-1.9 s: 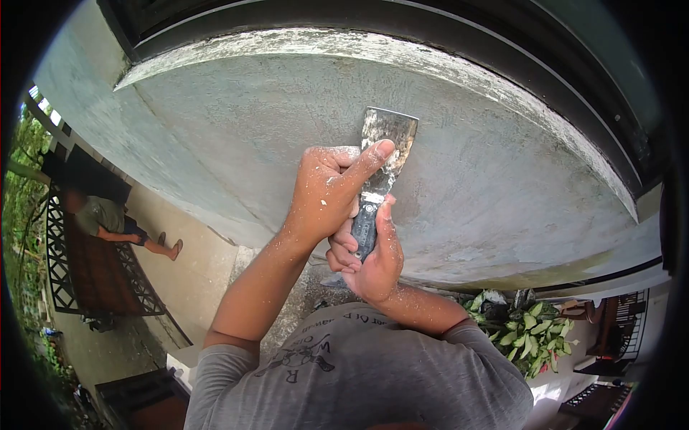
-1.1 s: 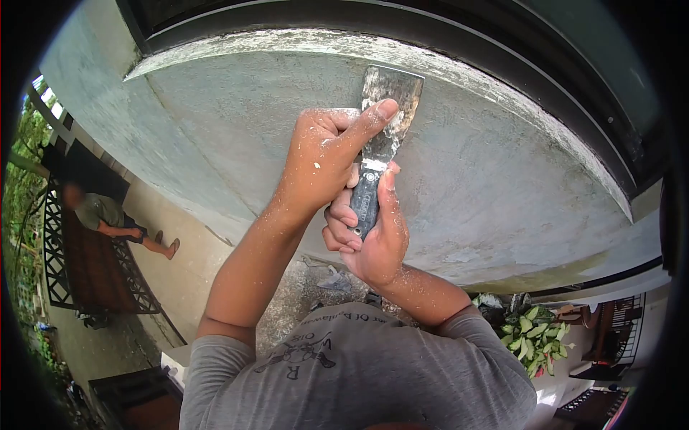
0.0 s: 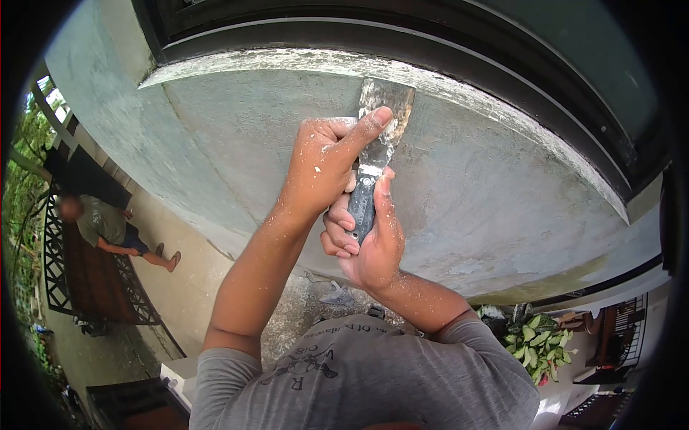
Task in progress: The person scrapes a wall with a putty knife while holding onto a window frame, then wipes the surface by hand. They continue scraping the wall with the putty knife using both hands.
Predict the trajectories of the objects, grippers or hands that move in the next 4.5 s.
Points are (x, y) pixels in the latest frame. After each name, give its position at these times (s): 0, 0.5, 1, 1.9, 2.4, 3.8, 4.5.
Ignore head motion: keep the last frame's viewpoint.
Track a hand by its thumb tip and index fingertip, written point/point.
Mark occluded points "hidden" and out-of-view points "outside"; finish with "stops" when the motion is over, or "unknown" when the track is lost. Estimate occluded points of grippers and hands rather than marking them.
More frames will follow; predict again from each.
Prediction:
metal putty knife with dark handle: (374, 159) (361, 168) (368, 182) (366, 177) (357, 226) hidden (401, 411)
left hand: (382, 119)/(371, 163) (372, 126)/(360, 169) (385, 139)/(367, 180) (380, 137)/(369, 174) (359, 205)/(353, 226) (315, 392)/(310, 389) (306, 388)/(300, 385)
right hand: (391, 182)/(348, 191) (381, 187)/(336, 196) (392, 199)/(349, 204) (382, 194)/(344, 197) (368, 240)/(345, 245) (424, 417)/(426, 417) (402, 412)/(406, 413)

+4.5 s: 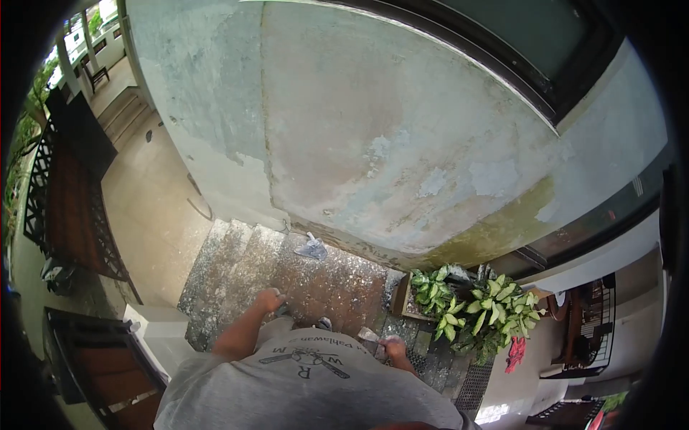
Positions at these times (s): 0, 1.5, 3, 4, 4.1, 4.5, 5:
metal putty knife with dark handle: (377, 339) (409, 107) (403, 50) (385, 54) (393, 40) (398, 52) (388, 59)
left hand: (283, 299)/(276, 299) (263, 308)/(256, 308) (255, 290)/(256, 299) (263, 297)/(264, 303) (264, 296)/(266, 302) (266, 312)/(268, 316) (254, 291)/(257, 297)
right hand: (378, 340)/(382, 341) (434, 92)/(424, 104) (422, 41)/(419, 58) (397, 28)/(395, 49) (431, 25)/(417, 45) (420, 37)/(416, 54) (402, 57)/(405, 72)

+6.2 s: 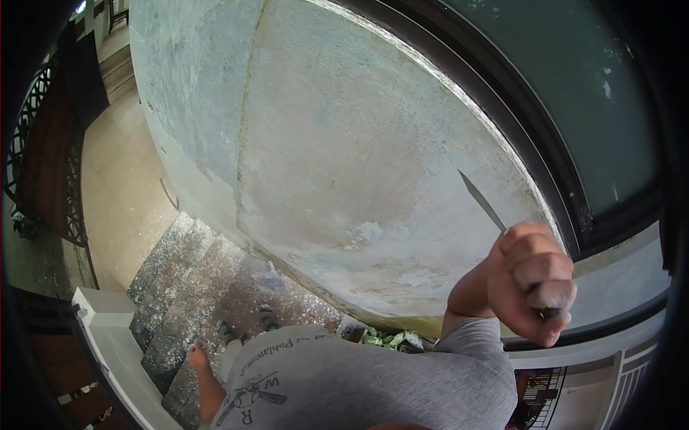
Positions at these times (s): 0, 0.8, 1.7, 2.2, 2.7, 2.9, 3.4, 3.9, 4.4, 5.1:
metal putty knife with dark handle: (504, 229) (484, 202) (450, 198) (519, 220) (473, 218) (442, 207) (476, 239) (461, 220) (438, 214) (458, 235)
right hand: (565, 331)/(533, 291) (549, 270)/(508, 251) (492, 220)/(470, 219) (569, 311)/(539, 271) (520, 281)/(487, 254) (475, 249)/(452, 239) (536, 314)/(504, 284) (487, 231)/(474, 236) (457, 243)/(453, 248) (491, 291)/(471, 279)

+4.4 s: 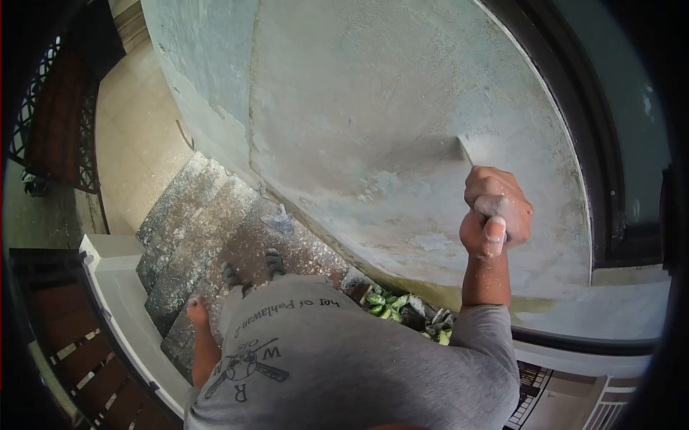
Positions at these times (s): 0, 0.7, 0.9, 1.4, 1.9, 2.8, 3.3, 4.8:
metal putty knife with dark handle: (475, 170) (499, 204) (458, 171) (485, 188) (523, 221) (461, 173) (505, 215) (481, 113)
left hand: (196, 293)/(201, 298) (202, 288)/(206, 294) (202, 290)/(206, 295) (195, 284)/(200, 289) (195, 279)/(200, 285) (196, 275)/(210, 283) (203, 284)/(213, 294) (185, 216)/(188, 227)
right hand: (496, 215)/(486, 219) (529, 293)/(503, 266) (479, 167)/(472, 186) (510, 224)/(493, 224) (530, 295)/(516, 276) (469, 180)/(466, 199) (517, 279)/(504, 269) (564, 288)/(521, 202)

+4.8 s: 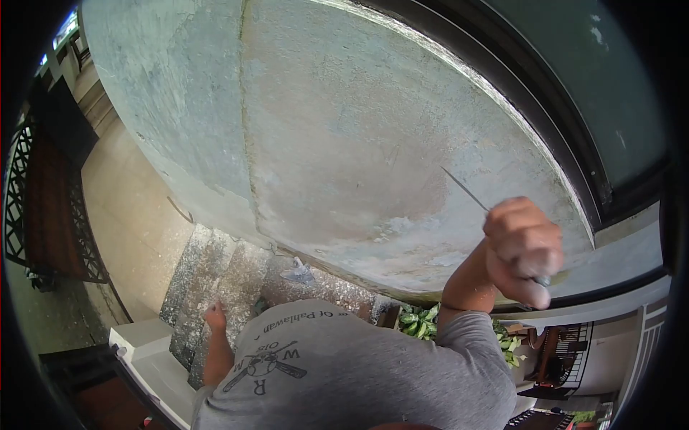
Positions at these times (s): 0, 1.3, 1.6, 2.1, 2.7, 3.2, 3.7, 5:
metal putty knife with dark handle: (488, 212) (478, 174) (570, 219) (467, 159) (537, 174) (484, 155) (454, 82) (374, 94)
left hand: (217, 298)/(223, 306) (224, 317)/(227, 324) (228, 313)/(229, 321) (236, 322)/(237, 331) (239, 325)/(241, 333) (234, 326)/(236, 333) (218, 330)/(222, 337) (238, 315)/(242, 321)
right hand: (546, 316)/(519, 263) (496, 218)/(494, 215) (617, 330)/(590, 283) (492, 136)/(485, 166) (576, 216)/(545, 210) (596, 222)/(543, 220) (551, 87)/(518, 122) (419, 54)/(436, 93)

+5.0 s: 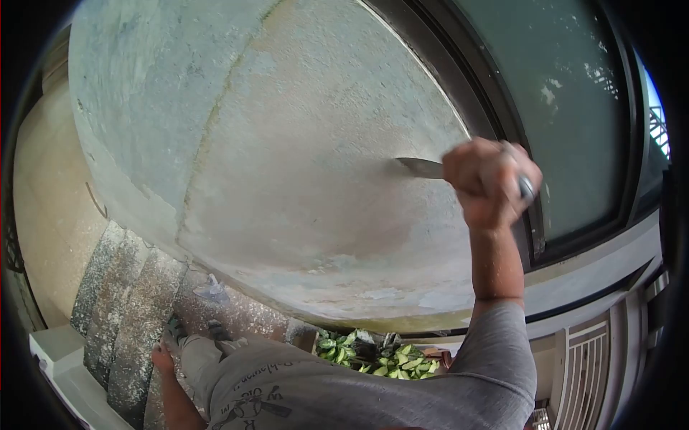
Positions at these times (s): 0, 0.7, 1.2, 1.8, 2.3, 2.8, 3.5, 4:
metal putty knife with dark handle: (450, 172) hidden hidden (446, 162) (517, 165) (514, 175) (559, 243) (462, 189)

